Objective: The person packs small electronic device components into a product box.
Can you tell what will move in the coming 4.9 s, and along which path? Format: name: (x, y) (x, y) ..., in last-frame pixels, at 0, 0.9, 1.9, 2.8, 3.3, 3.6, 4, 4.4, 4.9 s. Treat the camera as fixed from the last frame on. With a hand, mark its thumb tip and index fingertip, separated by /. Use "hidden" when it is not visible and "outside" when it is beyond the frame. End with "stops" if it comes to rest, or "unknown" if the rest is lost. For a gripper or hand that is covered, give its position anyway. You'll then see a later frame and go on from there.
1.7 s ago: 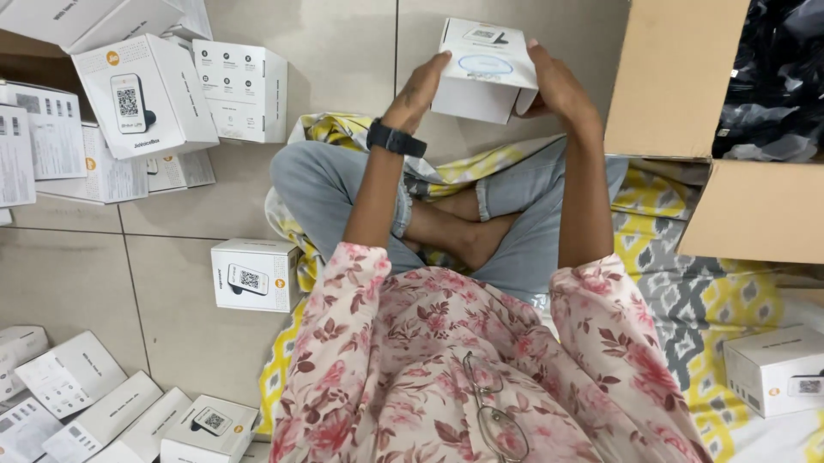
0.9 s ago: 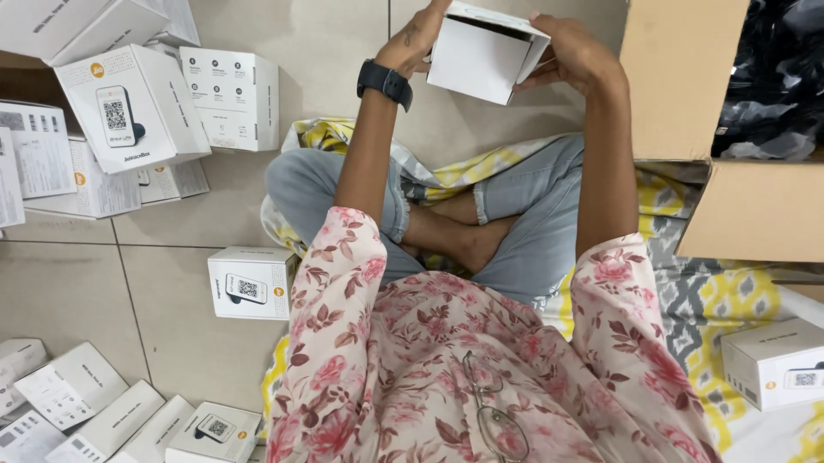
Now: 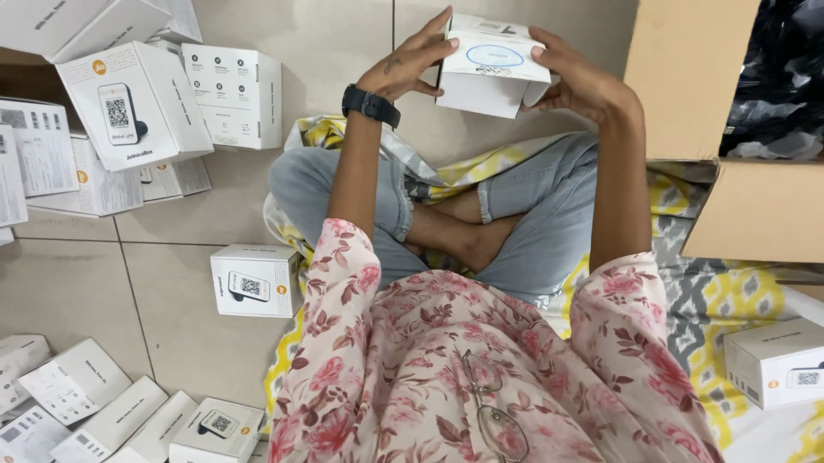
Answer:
white product box with blue circle mark: (491, 64) (495, 65) (491, 73) (484, 94) (659, 97) (782, 319) (796, 362) stops
white product box with QR device picture: (254, 280) (254, 280) (254, 280) (254, 280) (254, 280) (254, 280) (254, 280) (254, 280) (217, 315)
left hand: (454, 44)/(448, 10) (463, 24)/(467, 1) (457, 130)/(454, 31) (452, 125)/(462, 72) (608, 164)/(642, 197) (602, 208)/(653, 211) (490, 181)/(503, 162) (195, 246)/(179, 249) (225, 307)/(208, 298)
right hand: (538, 49)/(535, 30) (548, 30)/(538, 22) (500, 130)/(547, 54) (502, 130)/(534, 68) (737, 213)/(731, 161) (822, 369)/(808, 352) (746, 293)/(769, 305) (320, 265)/(311, 247) (285, 297)/(286, 274)

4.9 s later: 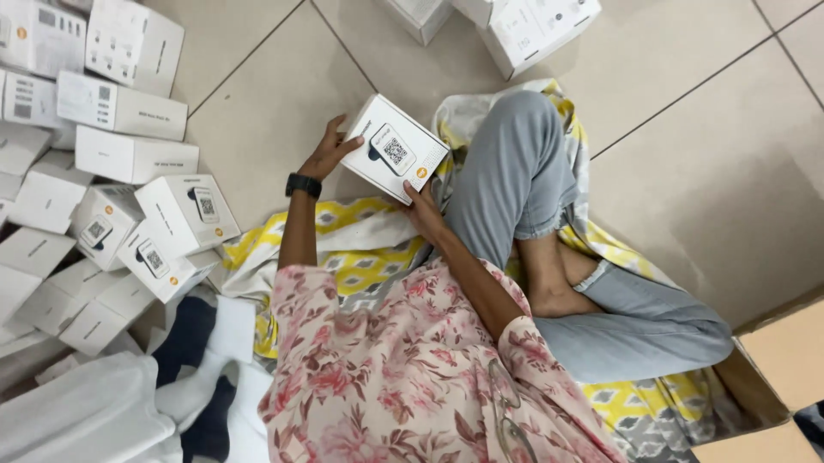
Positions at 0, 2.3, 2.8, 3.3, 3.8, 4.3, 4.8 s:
white product box with QR device picture: (395, 149) (722, 212) (715, 216) (717, 214) (743, 219) stops
left hand: (360, 138)/(346, 114) (652, 253)/(692, 233) (649, 256)/(687, 235) (648, 248)/(656, 245) (700, 322)/(722, 326) (699, 331)/(723, 340) (699, 333)/(722, 341)
right hand: (406, 182)/(416, 166) outside (703, 220)/(747, 193) (671, 242)/(680, 228) outside (790, 364)/(813, 365) (818, 368)/outside

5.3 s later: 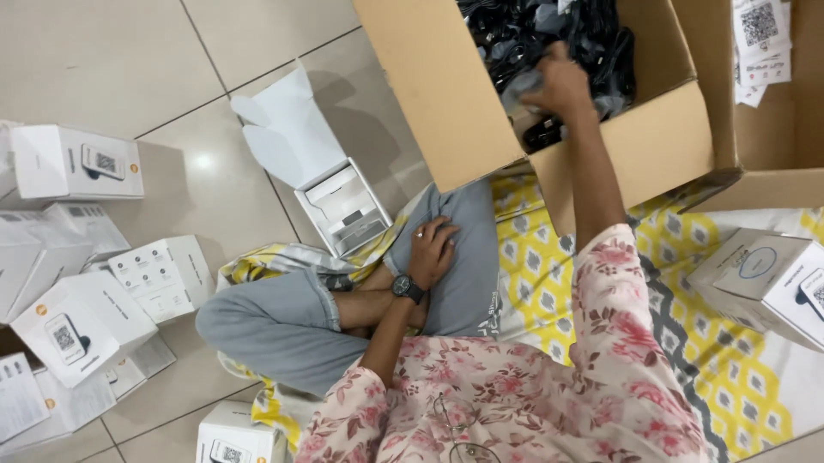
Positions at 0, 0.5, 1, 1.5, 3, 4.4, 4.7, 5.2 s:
coiled black cable: hidden (376, 206) (339, 219) (323, 222) hidden hidden hidden hidden
small translucent plastic bag: (521, 90) (374, 230) (332, 280) (349, 275) (367, 199) (357, 194) stops
left hand: (450, 243)/(455, 228) (386, 236)/(374, 214) (312, 281)/(327, 263) (331, 269)/(300, 248) (340, 212)/(336, 193) (333, 196)/(327, 176) (341, 205)/(328, 180) (347, 198)/(327, 153)
right hand: (526, 92)/(544, 70) (394, 248)/(388, 214) (353, 203)/(345, 208) (341, 296)/(311, 279) (365, 204)/(371, 198) (362, 206)/(351, 198) (359, 203)/(353, 197) (358, 259)/(359, 234)

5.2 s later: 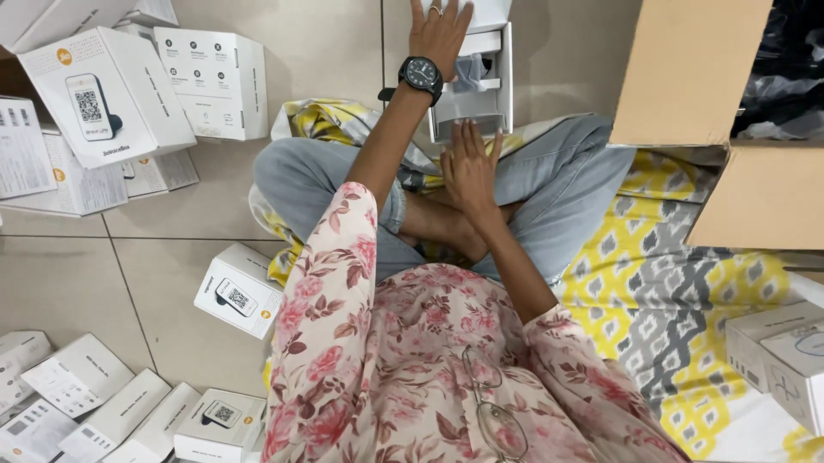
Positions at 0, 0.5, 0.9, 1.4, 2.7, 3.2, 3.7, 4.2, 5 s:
white product box with QR device picture: (471, 80) (469, 79) (464, 97) (467, 99) (474, 75) (468, 84) (470, 101) (474, 85) (458, 102)
left hand: (450, 71)/outside (452, 48)/(466, 2) (452, 58)/(470, 18) (450, 39)/(458, 36) (427, 83)/(425, 83) (431, 108)/(421, 94) (449, 115)/(415, 75) (427, 65)/(439, 67) (422, 118)/(422, 110)
right hand: (446, 150)/(460, 122) (435, 133)/(443, 98) (445, 133)/(438, 93) (453, 119)/(452, 76) (504, 102)/(501, 99) (495, 132)/(488, 120) (486, 118)/(505, 82) (541, 63)/(503, 92) (474, 148)/(487, 121)

